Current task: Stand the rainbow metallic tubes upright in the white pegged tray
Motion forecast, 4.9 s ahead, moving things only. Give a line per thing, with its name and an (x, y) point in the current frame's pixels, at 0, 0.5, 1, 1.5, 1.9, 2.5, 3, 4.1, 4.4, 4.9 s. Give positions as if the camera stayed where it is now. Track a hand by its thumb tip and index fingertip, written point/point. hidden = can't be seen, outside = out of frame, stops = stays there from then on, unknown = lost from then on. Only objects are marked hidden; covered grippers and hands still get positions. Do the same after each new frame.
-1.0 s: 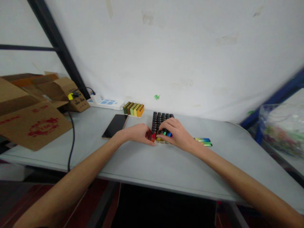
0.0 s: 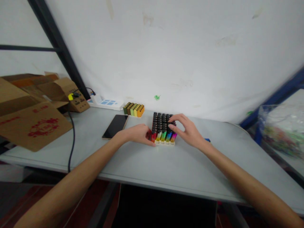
green-gold metallic tube (lighter): (207, 144) (207, 144) (207, 144) (216, 146) (240, 130) (187, 121) (187, 133) (177, 138) (169, 138) (164, 137)
right hand: (171, 127)/(169, 123) (202, 148)/(196, 138) (215, 139)/(209, 135) (215, 150)/(211, 146) (231, 132)/(232, 129) (183, 124)/(181, 126) (183, 126)/(186, 138) (178, 137)/(177, 133) (170, 139)/(171, 136) (164, 139)/(166, 137)

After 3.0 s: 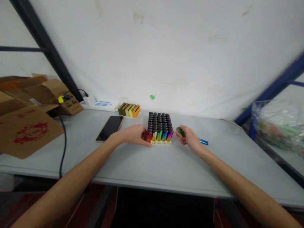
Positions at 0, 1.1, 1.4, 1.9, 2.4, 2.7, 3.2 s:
green-gold metallic tube (lighter): (181, 132) (172, 137) (164, 138) (160, 137) stops
blue-gold metallic tube (lighter): (203, 141) (203, 141) (203, 141) (203, 141) (199, 140) (198, 140) (192, 127)
right hand: (178, 125)/(181, 137) (173, 136)/(172, 133) (165, 139)/(166, 135) (159, 139)/(161, 137) (181, 128)/(180, 128) (198, 141)/(198, 137) (193, 130)/(190, 128)

